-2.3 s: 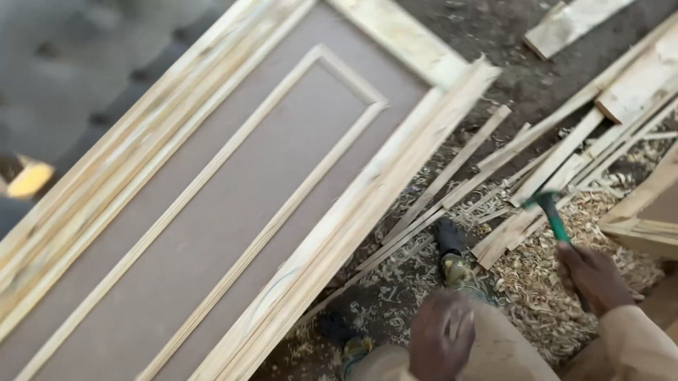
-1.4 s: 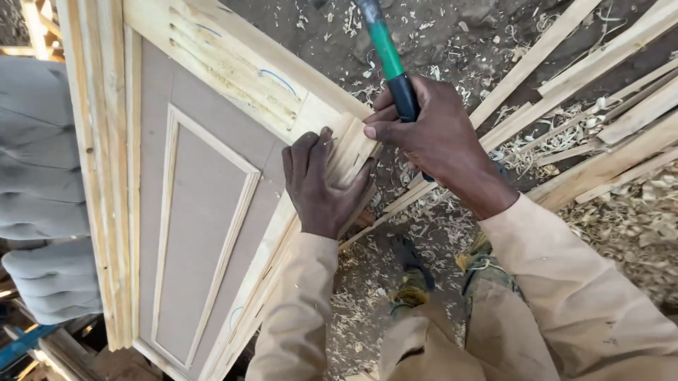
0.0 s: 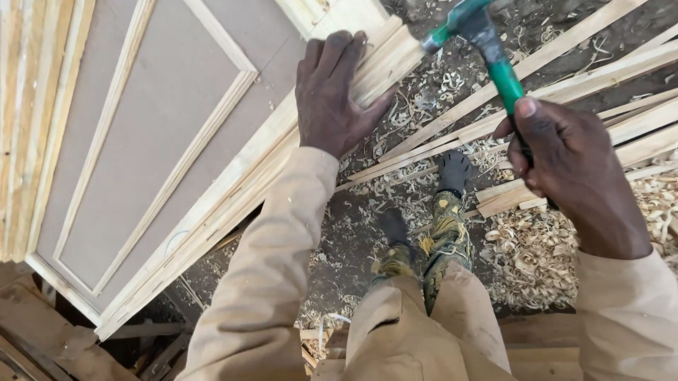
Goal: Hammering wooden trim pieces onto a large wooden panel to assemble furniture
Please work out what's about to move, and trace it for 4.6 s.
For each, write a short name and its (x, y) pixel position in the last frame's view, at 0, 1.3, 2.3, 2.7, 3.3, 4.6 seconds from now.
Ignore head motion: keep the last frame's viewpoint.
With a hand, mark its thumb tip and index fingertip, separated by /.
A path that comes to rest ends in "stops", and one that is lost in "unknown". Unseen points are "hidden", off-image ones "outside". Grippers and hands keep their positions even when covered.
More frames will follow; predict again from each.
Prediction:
green claw hammer: (504, 80) (398, 89) outside outside outside (383, 102)
left hand: (400, 90)/(364, 42) (398, 85)/(353, 51) (403, 83)/(351, 49) (406, 84)/(349, 49) (405, 87)/(355, 50) (402, 86)/(357, 51)
right hand: (518, 106)/(499, 144) (420, 155)/(453, 155) (386, 59)/(410, 35) (389, 46)/(405, 22) (380, 46)/(390, 18) (382, 209)/(423, 165)

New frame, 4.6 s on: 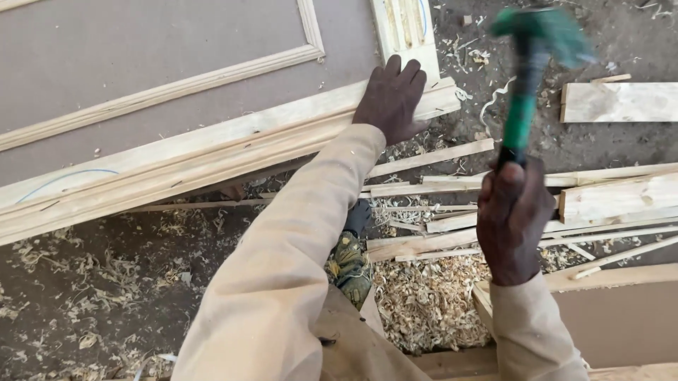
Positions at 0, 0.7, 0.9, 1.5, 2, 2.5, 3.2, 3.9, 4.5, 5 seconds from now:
green claw hammer: (520, 114) (530, 118) (463, 124) (494, 138) (478, 115) (495, 173) (512, 199) (447, 158) (452, 159) (477, 174)
right hand: (515, 172)/(493, 167) (517, 166)/(501, 170) (464, 171)/(460, 177) (468, 171)/(463, 174) (472, 157)/(470, 166) (484, 217)/(465, 213) (480, 233)/(464, 214) (450, 197)/(443, 197) (456, 189)/(442, 203) (468, 213)/(458, 221)

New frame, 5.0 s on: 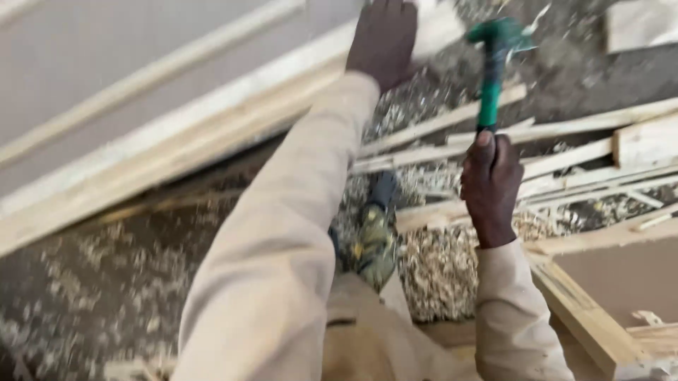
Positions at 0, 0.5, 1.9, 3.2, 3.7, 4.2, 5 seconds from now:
green claw hammer: (489, 101) (427, 216) (412, 115) (412, 183) (336, 256) (232, 185) (240, 181)
left hand: (428, 67)/(409, 15) (264, 140)/(201, 103) (250, 144)/(202, 93) (249, 142)/(208, 99) (128, 201)/(80, 178) (133, 196)/(86, 181) (137, 200)/(86, 184)
right hand: (483, 146)/(475, 161) (419, 241)/(416, 257) (382, 192)/(391, 181) (410, 213)/(409, 235) (336, 282)/(348, 297) (244, 222)/(266, 191) (241, 217)/(264, 215)

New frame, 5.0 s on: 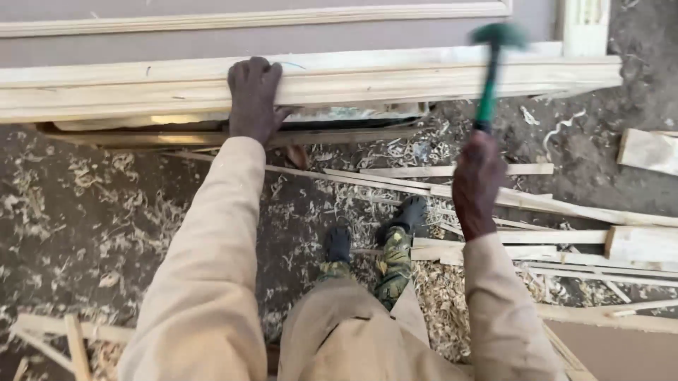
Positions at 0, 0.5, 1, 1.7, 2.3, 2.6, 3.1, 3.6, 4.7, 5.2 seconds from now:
green claw hammer: (486, 104) (493, 137) (458, 98) (489, 106) (386, 148) (398, 147) (381, 122) (409, 114) (382, 125) (334, 237)
left hand: (293, 105)/(274, 65) (296, 101)/(276, 60) (299, 99)/(279, 59) (294, 97)/(275, 58) (247, 107)/(219, 52) (257, 104)/(223, 42) (255, 102)/(225, 37) (245, 102)/(224, 40) (240, 102)/(229, 43) (174, 103)/(123, 53)
right hand: (480, 134)/(467, 148) (469, 156)/(480, 156) (455, 133)/(445, 145) (459, 136)/(468, 131) (377, 171)/(393, 153) (369, 179)/(376, 167) (384, 164)/(376, 175) (400, 149)/(398, 165) (383, 159)/(375, 159) (332, 251)/(327, 277)

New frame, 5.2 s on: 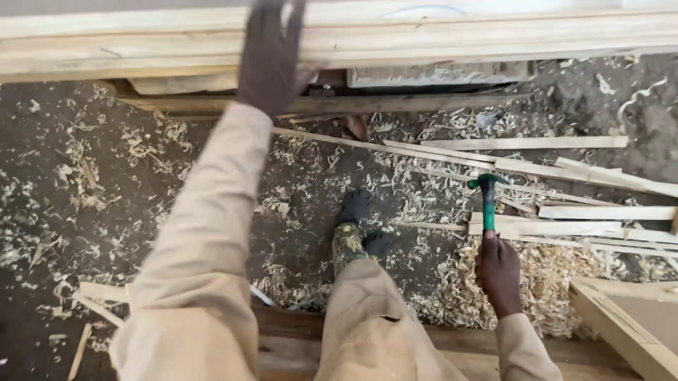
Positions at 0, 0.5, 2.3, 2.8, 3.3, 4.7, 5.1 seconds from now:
green claw hammer: (488, 215) (510, 74) outside outside (454, 43) (444, 69) (481, 73)
left hand: (329, 65)/(304, 1) (294, 73)/(268, 6) unknown
right hand: (488, 230)/(479, 257) (492, 132)/(470, 140) outside outside/(542, 29) (468, 66)/(490, 117) (468, 106)/(452, 125) (478, 125)/(480, 132)

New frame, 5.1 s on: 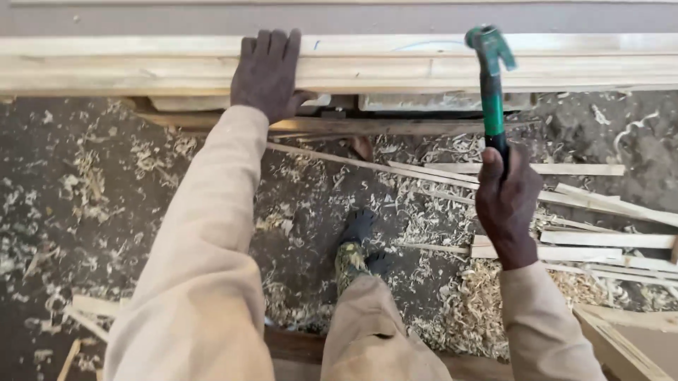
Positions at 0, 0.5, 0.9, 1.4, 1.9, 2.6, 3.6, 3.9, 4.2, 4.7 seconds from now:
green claw hammer: (493, 111) (497, 119) (484, 94) (472, 106) (479, 101) outside outside outside outside outside
left hand: (314, 100)/(293, 36) (313, 104)/(294, 37) (345, 75)/(351, 59) (415, 83)/(431, 74) (426, 79)/(431, 68) (422, 17)/(438, 16) (331, 39)/(316, 12) (329, 86)/(327, 22) (325, 84)/(323, 18) (325, 91)/(329, 26)
right hand: (491, 157)/(491, 163) (477, 151)/(493, 143) (462, 126)/(471, 128) (450, 125)/(457, 128) (464, 114)/(461, 124) (452, 2)/(475, 6) outside outside outside outside

